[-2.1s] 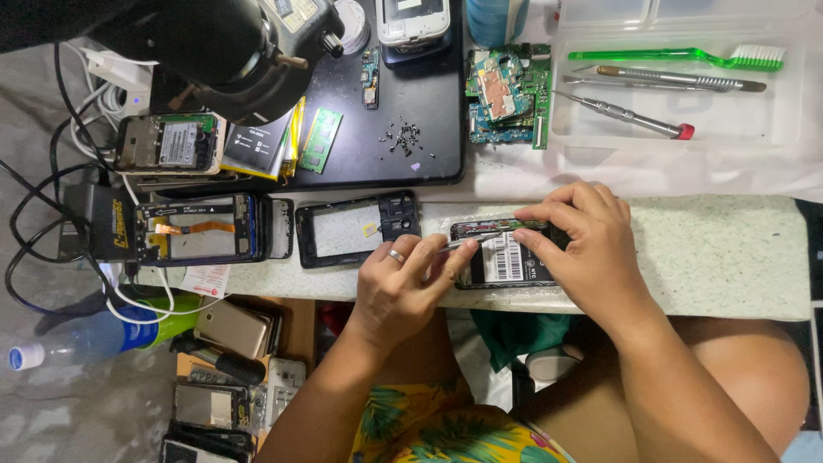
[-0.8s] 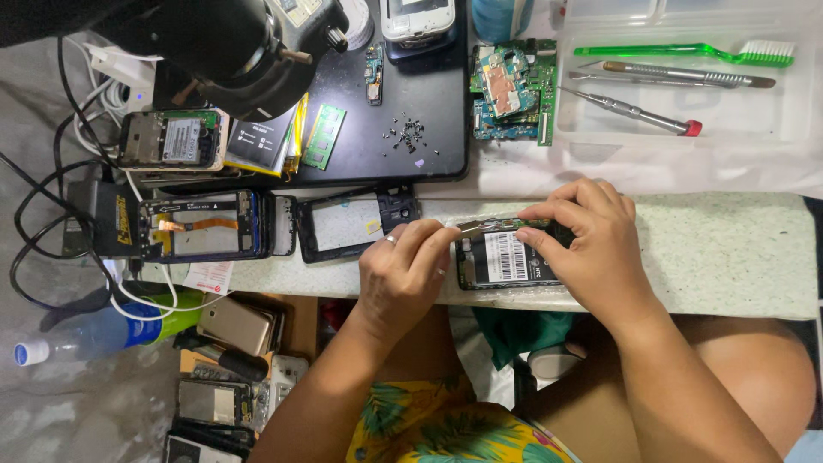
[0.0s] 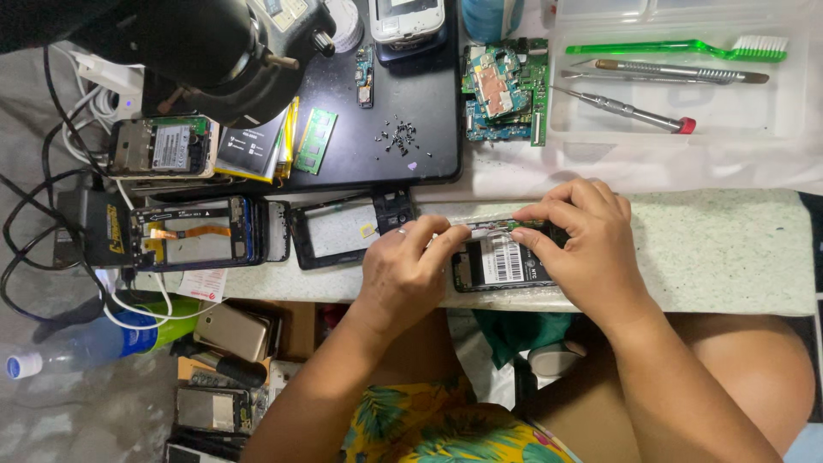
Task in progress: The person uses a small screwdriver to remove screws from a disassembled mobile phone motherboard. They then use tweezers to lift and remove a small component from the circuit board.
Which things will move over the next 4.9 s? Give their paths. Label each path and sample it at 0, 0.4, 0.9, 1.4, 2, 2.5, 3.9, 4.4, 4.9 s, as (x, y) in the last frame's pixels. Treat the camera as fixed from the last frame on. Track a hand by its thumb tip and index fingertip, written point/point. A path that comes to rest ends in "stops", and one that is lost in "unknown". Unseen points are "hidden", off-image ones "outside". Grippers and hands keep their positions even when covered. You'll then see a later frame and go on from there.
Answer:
left hand: (445, 245)/(461, 232) (437, 245)/(459, 225) (437, 243)/(457, 222) (457, 252)/(462, 248) (459, 251)/(460, 251) (457, 255)/(465, 247) (437, 241)/(455, 223) stops

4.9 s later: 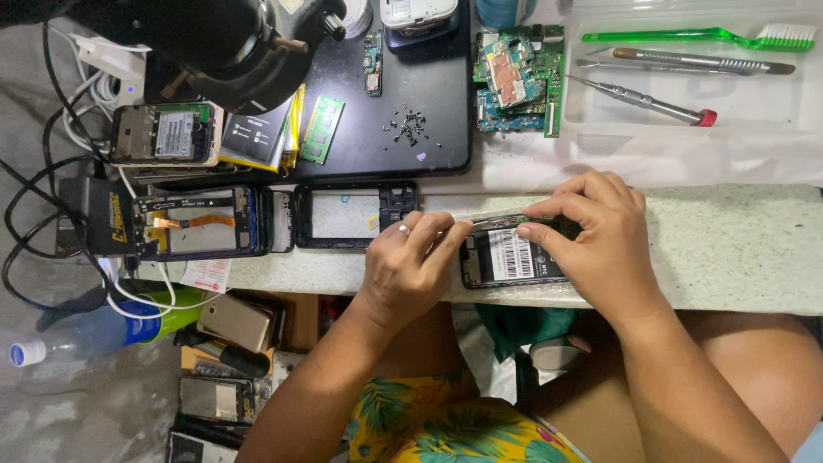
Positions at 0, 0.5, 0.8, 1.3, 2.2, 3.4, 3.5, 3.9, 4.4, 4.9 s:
curved metal tweezers: (476, 223) (467, 215) (469, 217) (476, 222) (470, 222) (475, 240) (474, 241) (480, 238) (475, 239) (509, 248)
opened phone with battery and green circuit board: (525, 251) (526, 250) (526, 250) (530, 252) (527, 253) (527, 256) (526, 255) (524, 254) (525, 253) (508, 247)
left hand: (446, 237)/(464, 218) (434, 234)/(454, 212) (444, 243)/(456, 219) (459, 246)/(463, 221) (442, 253)/(456, 225) (463, 262)/(470, 240) (466, 261)/(469, 241) (470, 260)/(474, 238) (468, 262)/(472, 240) (592, 405)/(598, 384)
right hand: (521, 233)/(531, 215) (527, 232)/(521, 219) (527, 231)/(535, 217) (523, 229)/(541, 209) (524, 229)/(542, 209) (523, 229)/(541, 210) (523, 229)/(540, 209) (523, 229)/(533, 215) (524, 230)/(532, 214) (560, 189)/(558, 184)

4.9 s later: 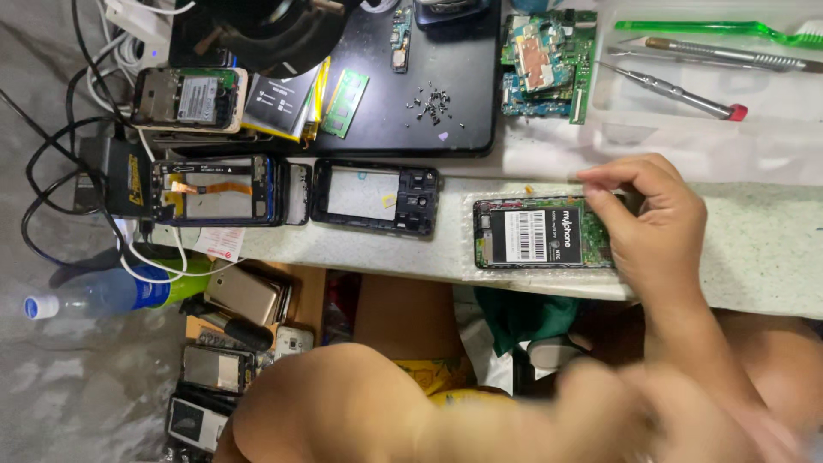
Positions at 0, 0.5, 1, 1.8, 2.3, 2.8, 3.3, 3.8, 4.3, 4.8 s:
curved metal tweezers: (537, 240) (615, 256) (523, 209) (528, 218) (531, 226) (530, 229) (547, 252) (521, 282) (563, 245) (576, 227)
opened phone with battery and green circuit board: (545, 233) (557, 228) (576, 219) (586, 218) (592, 219) (598, 220) (593, 221) (584, 221) (588, 225) (615, 228)
left hand: (612, 400)/(622, 378) (581, 344)/(632, 285) (497, 231)/(512, 211) (513, 236)/(527, 214) (509, 244)/(525, 224) (504, 251)/(522, 230) (519, 268)/(540, 249) (488, 303)/(513, 278) (539, 263)/(556, 240) (556, 239)/(574, 223)
right hand: (588, 188)/(587, 183) (644, 268)/(627, 196) (582, 284)/(604, 197) (578, 287)/(608, 200) (580, 285)/(611, 191) (617, 276)/(627, 165) (617, 271)/(618, 169) (617, 270)/(615, 178) (618, 268)/(617, 188) (619, 267)/(618, 189)

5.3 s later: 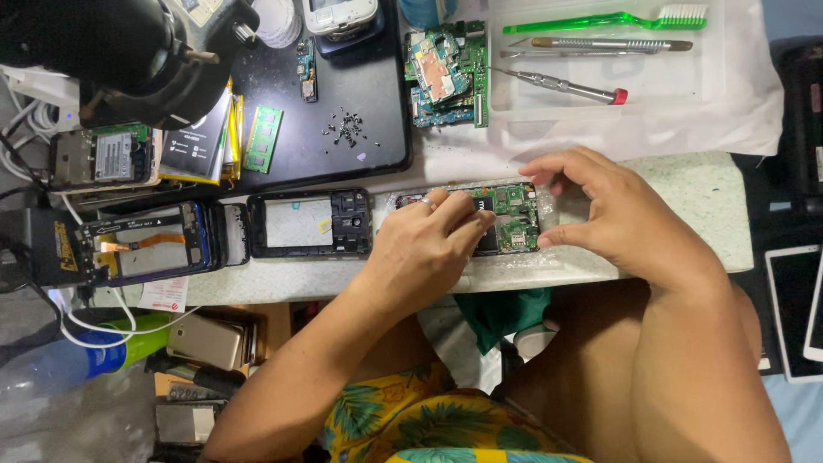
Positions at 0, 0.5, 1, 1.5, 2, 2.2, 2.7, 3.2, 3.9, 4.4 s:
curved metal tweezers: (496, 219) (498, 219) (498, 224) (506, 214) (509, 191) (510, 182) (505, 211) (478, 220) (457, 260) (460, 261)
opened phone with battery and green circuit board: (481, 220) (480, 221) (477, 221) (480, 221) (504, 231) (488, 227) (487, 224) (474, 223) (467, 223) (467, 225)
left hand: (474, 235)/(489, 217) (476, 238)/(489, 218) (478, 238)/(491, 219) (488, 232)/(492, 218) (503, 219)/(493, 211) (484, 208)/(497, 199) (485, 216)/(496, 208) (453, 231)/(470, 219) (436, 280)/(447, 260) (440, 280)/(452, 262)
right hand: (539, 247)/(526, 174) (541, 247)/(526, 173) (541, 247)/(526, 172) (540, 247)/(525, 173) (541, 248)/(523, 183) (547, 246)/(522, 187) (544, 249)/(521, 187) (542, 249)/(536, 218) (541, 247)/(541, 224) (542, 247)/(542, 224)

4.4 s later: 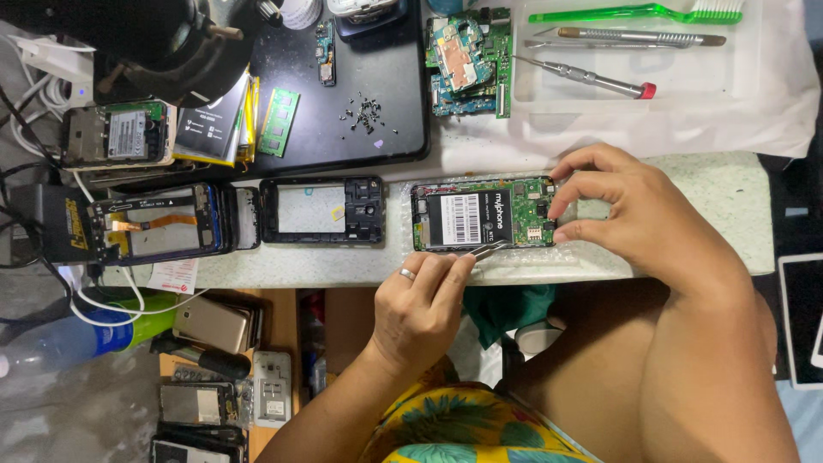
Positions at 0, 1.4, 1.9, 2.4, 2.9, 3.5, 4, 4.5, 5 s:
curved metal tweezers: (477, 253) (478, 254) (479, 251) (483, 252) (485, 254) (478, 260) (520, 251) (495, 253) (477, 217)
left hand: (455, 272)/(468, 253) (461, 269)/(470, 258) (455, 274)/(468, 249) (467, 283)/(474, 255) (466, 274)/(476, 256) (468, 276)/(470, 258) (506, 274)/(514, 247) (480, 263)/(491, 248) (451, 243)/(469, 212)

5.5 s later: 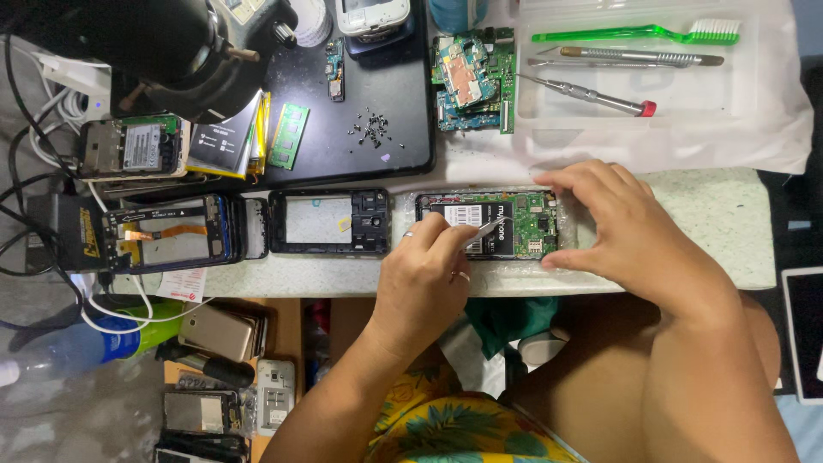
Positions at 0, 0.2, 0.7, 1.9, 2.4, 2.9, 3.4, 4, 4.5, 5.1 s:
curved metal tweezers: (477, 234) (470, 212) (473, 202) (467, 214) (474, 212) (478, 212) (480, 207) (471, 192) (442, 215) (468, 224)
left hand: (456, 260)/(472, 232) (446, 241)/(462, 214) (450, 228)/(463, 200) (456, 232)/(464, 212) (449, 239)/(470, 209) (453, 239)/(469, 213) (452, 238)/(463, 224) (456, 205)/(470, 198) (421, 236)/(433, 215) (454, 244)/(469, 226)
right hand: (546, 267)/(542, 181) (546, 267)/(537, 192) (547, 267)/(538, 192) (544, 270)/(535, 190) (544, 269)/(535, 191) (545, 270)/(534, 193) (545, 267)/(535, 191) (544, 270)/(534, 193) (546, 268)/(533, 197) (548, 269)/(541, 193)

